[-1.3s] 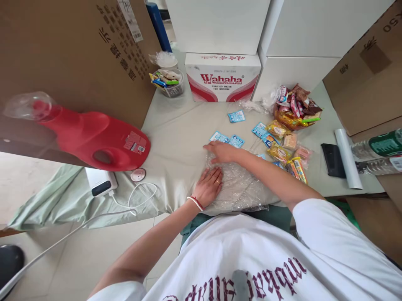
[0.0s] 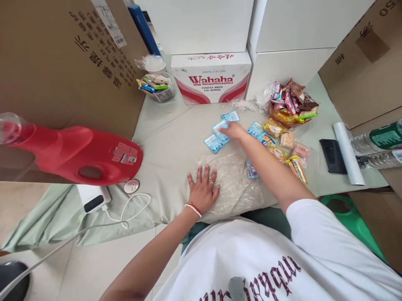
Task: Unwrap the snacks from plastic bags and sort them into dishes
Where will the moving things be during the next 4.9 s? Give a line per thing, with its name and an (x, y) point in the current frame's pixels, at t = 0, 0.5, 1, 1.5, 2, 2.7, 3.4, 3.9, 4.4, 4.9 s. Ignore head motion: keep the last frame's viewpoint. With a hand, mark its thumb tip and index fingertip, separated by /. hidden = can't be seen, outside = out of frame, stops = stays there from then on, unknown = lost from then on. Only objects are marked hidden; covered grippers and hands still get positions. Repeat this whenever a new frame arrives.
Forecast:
clear plastic wrap: (232, 186) (232, 186) (232, 186) (232, 186) (232, 186) (223, 185) (218, 163) (214, 171) (228, 168) (233, 167)
light blue sachet: (221, 130) (220, 123) (225, 118) (235, 125) (223, 177) (224, 174) (224, 174) (218, 173) (225, 169) (222, 169)
light blue sachet: (214, 143) (219, 124) (224, 119) hidden hidden hidden hidden hidden hidden hidden
left hand: (217, 186)/(216, 171) (218, 187)/(217, 172) (218, 186)/(217, 172) (216, 184)/(212, 167) (216, 183)/(208, 165) (201, 211)/(209, 192) (199, 169)/(196, 163) (202, 168)/(199, 168) (218, 172)/(221, 169) (224, 179)/(231, 168)
right hand: (220, 130)/(223, 128) (219, 128)/(218, 120) (226, 119)/(224, 113) (236, 129)/(237, 124) (217, 177)/(217, 173) (245, 206)/(239, 192) (233, 153)/(229, 146) (224, 174)/(216, 174) (227, 187)/(217, 184) (242, 167)/(240, 167)

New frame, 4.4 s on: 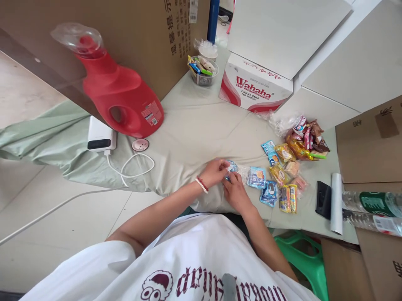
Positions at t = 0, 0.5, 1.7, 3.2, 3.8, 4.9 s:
clear plastic wrap: hidden hidden hidden (239, 179) (216, 170) (221, 179)
blue biscuit packet: (256, 177) hidden (241, 157) (243, 160) stops
left hand: (225, 169)/(228, 167) (226, 178)/(235, 170) (211, 178)/(216, 176) (223, 168)/(219, 171) (185, 158)/(188, 153) (199, 156)/(201, 146)
right hand: (226, 186)/(217, 179) (246, 174)/(244, 173) (249, 155)/(244, 155) (255, 163)/(254, 166) (241, 161)/(238, 166) (243, 189)/(245, 184)

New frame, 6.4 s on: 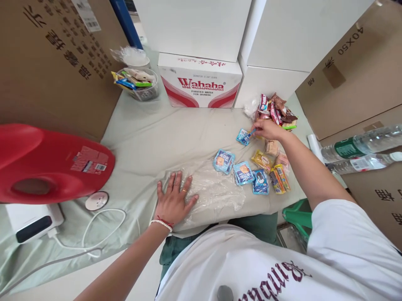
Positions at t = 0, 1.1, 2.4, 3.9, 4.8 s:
clear plastic wrap: (214, 191) (214, 191) (200, 191) (192, 194) (196, 196)
light blue snack packet: (253, 132) (211, 154) (206, 184) (206, 187) (206, 190)
blue biscuit packet: (244, 137) (210, 155) (199, 194) (197, 192) (198, 195)
left hand: (195, 195)/(190, 178) (199, 197)/(189, 175) (188, 210)/(188, 204) (174, 205)/(179, 205) (182, 193)/(183, 192)
right hand: (254, 135)/(250, 133) (217, 156)/(211, 153) (229, 202)/(221, 197) (217, 189)/(206, 188) (216, 193)/(202, 191)

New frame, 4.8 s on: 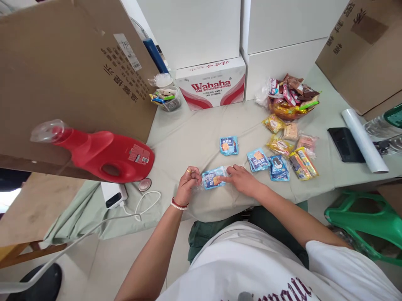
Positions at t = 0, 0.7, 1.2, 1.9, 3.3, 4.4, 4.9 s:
clear plastic wrap: (210, 179) (217, 173) (218, 177) (215, 179) (215, 181) (176, 181) (204, 174)
blue biscuit packet: (213, 179) (217, 173) (218, 177) (216, 178) (212, 181) (171, 179) (200, 171)
translucent pink dish: (290, 107) (290, 107) (290, 107) (290, 107) (232, 108) (212, 106) (218, 174)
pile of assorted wrapped snacks: (292, 93) (292, 93) (292, 93) (292, 93) (228, 99) hidden (220, 119)
left hand: (199, 176)/(199, 175) (220, 177)/(223, 177) (218, 181)/(223, 182) (211, 194)/(218, 179) (209, 190)/(217, 181) (172, 183)/(178, 182) (192, 167)/(197, 170)
right hand: (231, 179)/(219, 177) (229, 182)/(223, 182) (226, 169)/(226, 169) (243, 156)/(235, 153) (241, 111)/(238, 114) (233, 104)/(234, 108) (235, 201)/(227, 202)

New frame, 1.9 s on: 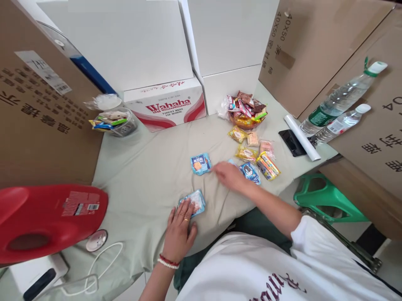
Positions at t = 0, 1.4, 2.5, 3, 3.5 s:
clear plastic wrap: (193, 203) (194, 206) (145, 223) (179, 205) (193, 205)
blue biscuit packet: (193, 203) (189, 208) (136, 226) (172, 207) (197, 210)
translucent pink dish: (247, 119) (195, 128) (174, 130) (194, 199) (195, 199)
pile of assorted wrapped snacks: (246, 107) (190, 120) hidden (187, 139) (187, 139)
left hand: (192, 221)/(196, 202) (189, 218)/(196, 205) (140, 227)/(148, 222) (163, 202)/(170, 202) (175, 197)/(160, 191)
right hand: (217, 172)/(209, 170) (206, 131)/(204, 133) (196, 126)/(199, 129) (218, 223)/(210, 226) (229, 171)/(229, 167)

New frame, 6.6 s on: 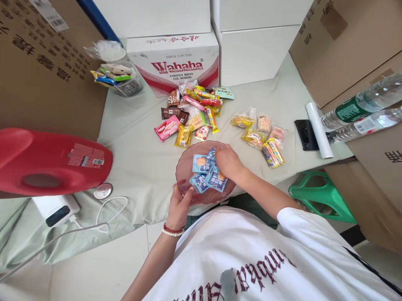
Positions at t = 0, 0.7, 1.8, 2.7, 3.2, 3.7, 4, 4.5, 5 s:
dark blue cookie packet: (212, 156) (222, 146) stops
translucent pink dish: (206, 172) (212, 168) (214, 165) (214, 166) (214, 165) stops
yellow striped snack bar pack: (273, 153) (271, 155) (205, 162) (205, 162) (205, 162) (205, 162) (205, 162) (205, 162) hidden
yellow wrapped cake: (254, 138) (254, 138) (251, 138) (210, 150) stops
yellow wrapped cake: (242, 121) (242, 121) (242, 121) (241, 119) (228, 164) (232, 161) stops
pink wafer in clear wrapper: (277, 134) (277, 134) (277, 134) (277, 134) (277, 134) (276, 133) (272, 132) (208, 171) (212, 174)
left hand: (192, 186)/(187, 180) (196, 181)/(192, 176) (200, 184)/(194, 173) (200, 184)/(194, 173) (200, 183)/(195, 172) (201, 180)/(194, 170) (204, 180)/(196, 169) (195, 174)/(193, 169) (198, 172)/(195, 168)
right hand: (217, 156)/(214, 156) (269, 158)/(276, 152) (253, 144)/(255, 138) (241, 117)/(249, 107) (230, 159)/(230, 159) (267, 129)/(273, 125) (269, 133)/(279, 124) (205, 182)/(196, 170) (256, 119)/(260, 121)

